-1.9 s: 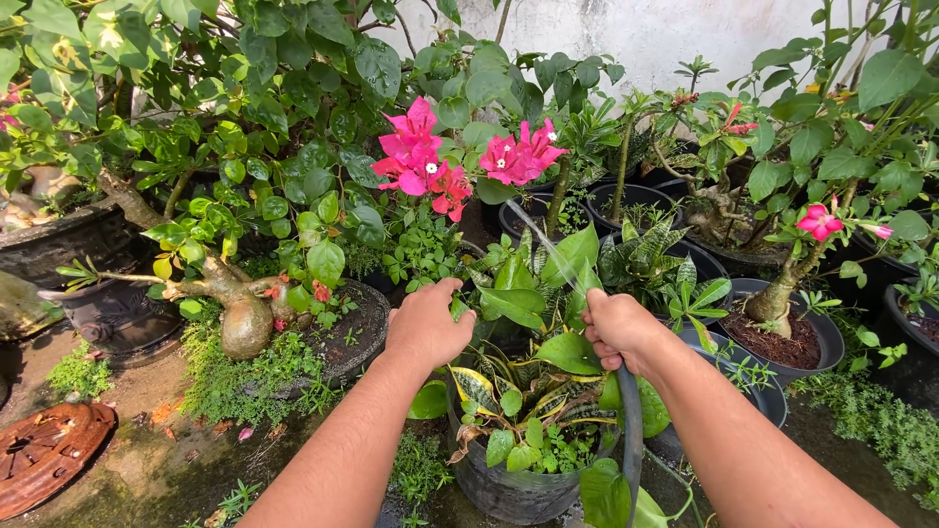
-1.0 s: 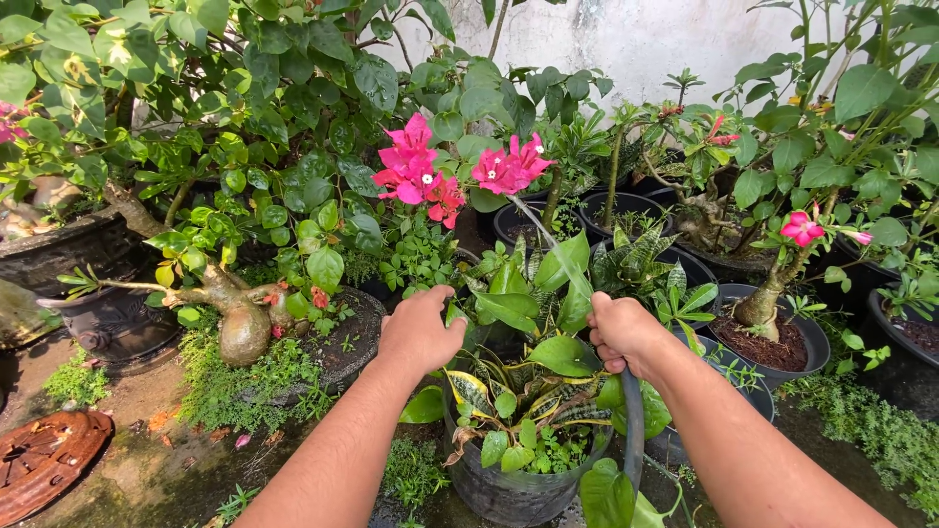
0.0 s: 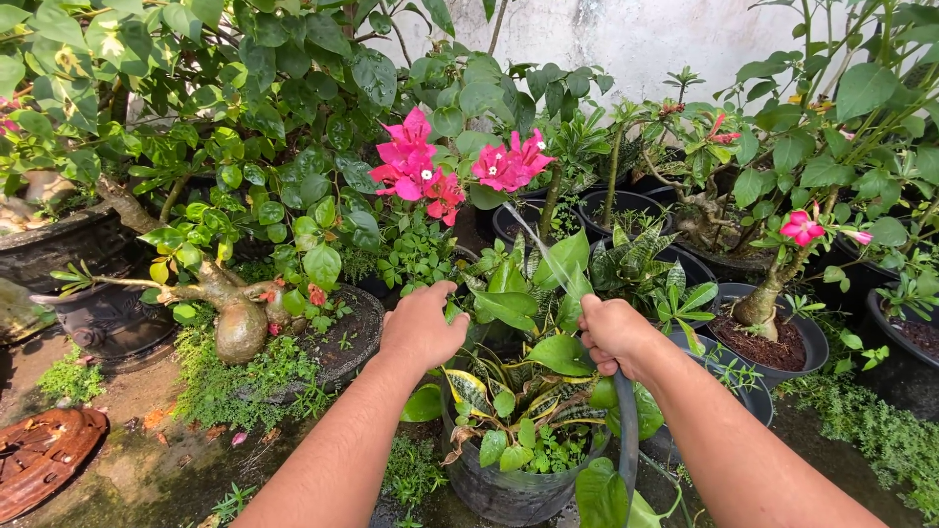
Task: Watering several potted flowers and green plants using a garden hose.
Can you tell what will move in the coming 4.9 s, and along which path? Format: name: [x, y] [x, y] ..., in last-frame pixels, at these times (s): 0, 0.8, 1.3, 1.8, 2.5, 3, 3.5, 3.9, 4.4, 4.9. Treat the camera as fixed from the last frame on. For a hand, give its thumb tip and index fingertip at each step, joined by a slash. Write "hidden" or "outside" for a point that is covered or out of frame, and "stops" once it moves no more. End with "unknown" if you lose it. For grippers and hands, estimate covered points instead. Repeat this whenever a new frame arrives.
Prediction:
right hand: [586, 307]/[585, 327] [579, 306]/[580, 326] [589, 303]/[586, 323] [617, 297]/[609, 319] stops

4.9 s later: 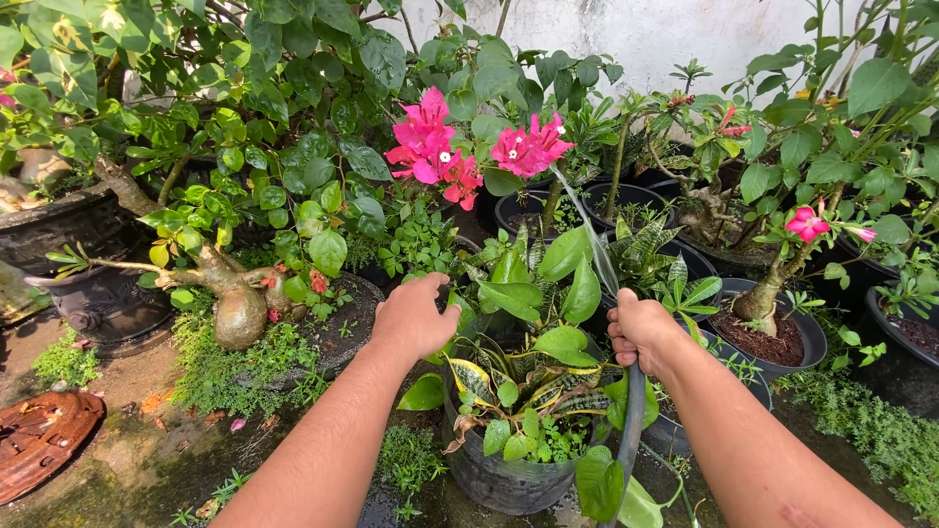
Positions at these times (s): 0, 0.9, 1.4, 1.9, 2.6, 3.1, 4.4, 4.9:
dark grey garden hose: [632, 428] [658, 420] [672, 421] [688, 421] [688, 424] [689, 435] [707, 433] [718, 437]
left hand: [455, 312]/[442, 278] [451, 313]/[439, 279] [452, 316]/[439, 280] [453, 313]/[440, 278] [464, 316]/[450, 280] [581, 288]/[572, 254] [647, 296]/[638, 257] [653, 294]/[643, 251]
right hand: [622, 295]/[612, 317] [659, 293]/[649, 316] [679, 300]/[670, 318] [698, 305]/[688, 321] [701, 306]/[689, 323] [700, 292]/[692, 314] [721, 305]/[713, 329] [739, 311]/[728, 333]

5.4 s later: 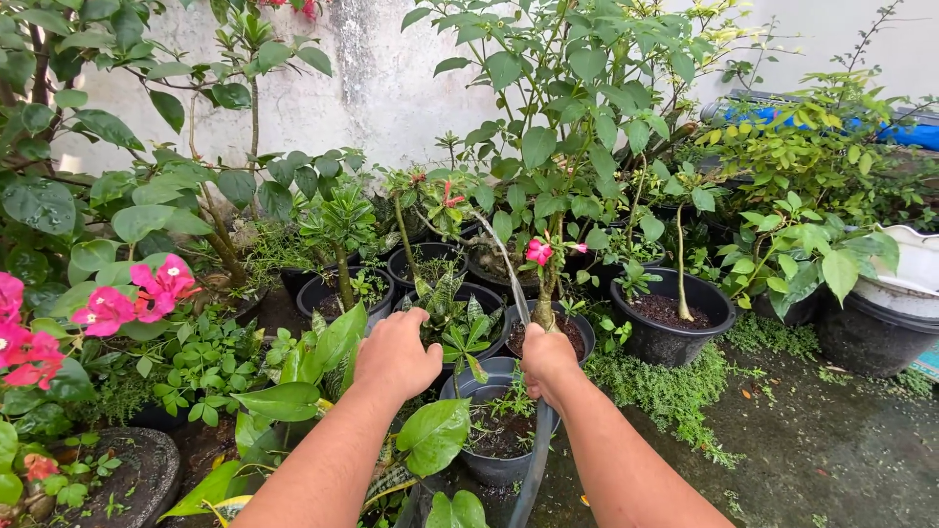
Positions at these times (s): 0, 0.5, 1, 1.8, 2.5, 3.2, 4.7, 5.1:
dark grey garden hose: [538, 452] [546, 450] [546, 451] [547, 451] [524, 463] [467, 494] hidden hidden
left hand: [435, 350]/[422, 315] [452, 347]/[439, 312] [454, 347]/[441, 311] [452, 347]/[440, 313] [409, 370]/[396, 335] [331, 368]/[313, 341] [168, 506]/[144, 486] outside
right hand: [533, 332]/[530, 352] [540, 327]/[535, 346] [536, 329]/[535, 346] [537, 329]/[537, 344] [501, 336]/[504, 363] [407, 352]/[417, 387] [252, 448]/[283, 458] [213, 501]/[239, 503]

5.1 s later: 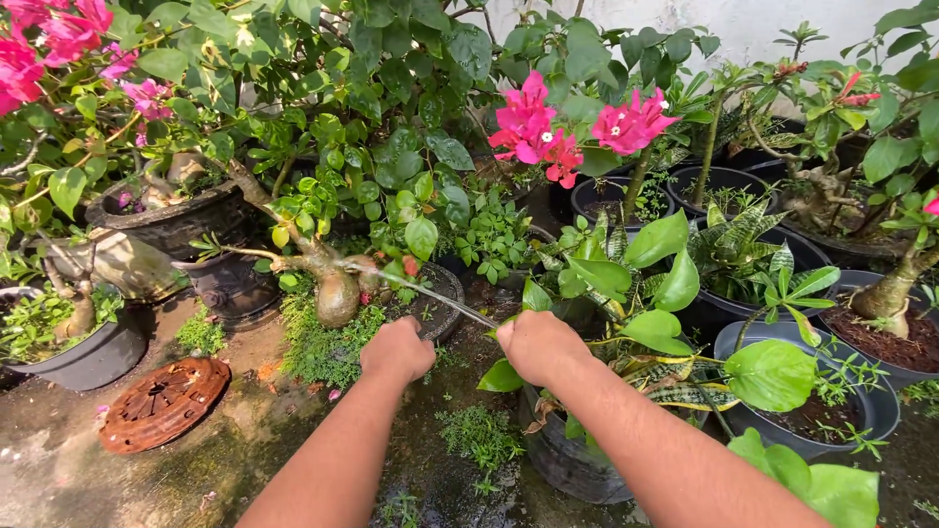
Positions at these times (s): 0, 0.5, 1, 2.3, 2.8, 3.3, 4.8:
left hand: [426, 348]/[416, 329] [420, 357]/[410, 343] [423, 358]/[410, 348] [375, 324]/[363, 304] [386, 333]/[369, 314] [374, 343]/[355, 330] [383, 347]/[365, 329]
right hand: [513, 337]/[525, 347] [515, 328]/[533, 347] [528, 321]/[547, 343] [474, 328]/[494, 338] [485, 322]/[502, 334] [493, 329]/[498, 336] [529, 316]/[547, 328]

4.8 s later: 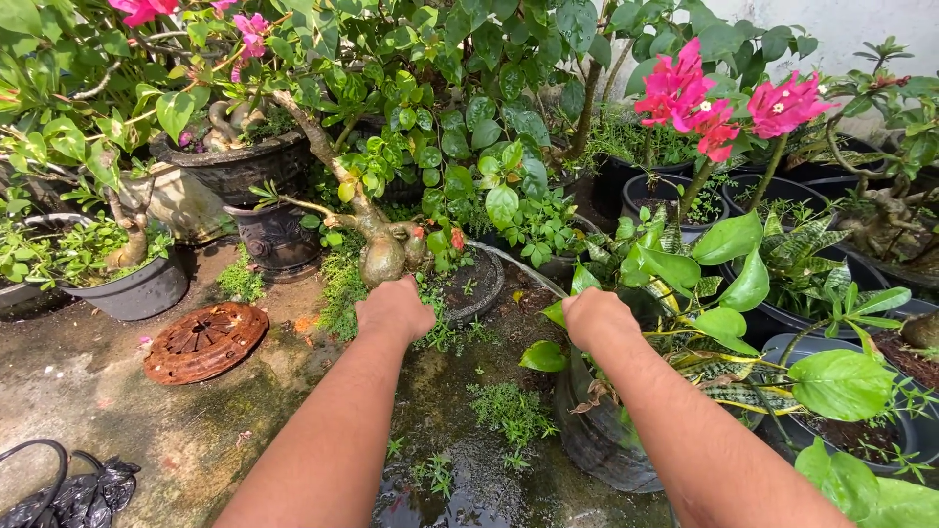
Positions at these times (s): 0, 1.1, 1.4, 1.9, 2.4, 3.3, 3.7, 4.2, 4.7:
dark grey garden hose: hidden [665, 491] [655, 489] [697, 441] [693, 448] [712, 459] [703, 456] [765, 494] [761, 490]
left hand: [427, 313]/[409, 293] [469, 284]/[458, 259] [452, 289]/[439, 267] [453, 301]/[441, 276] [468, 299]/[457, 276] [469, 302]/[458, 277] [470, 302]/[459, 278] [487, 303]/[476, 280] [494, 300]/[485, 276]
right hand: [573, 300]/[587, 314] [556, 301]/[572, 320] [543, 305]/[561, 327] [631, 280]/[639, 306] [626, 293]/[628, 312] [644, 298]/[645, 314] [650, 299]/[641, 309] [696, 302]/[691, 306] [682, 311]/[679, 314]

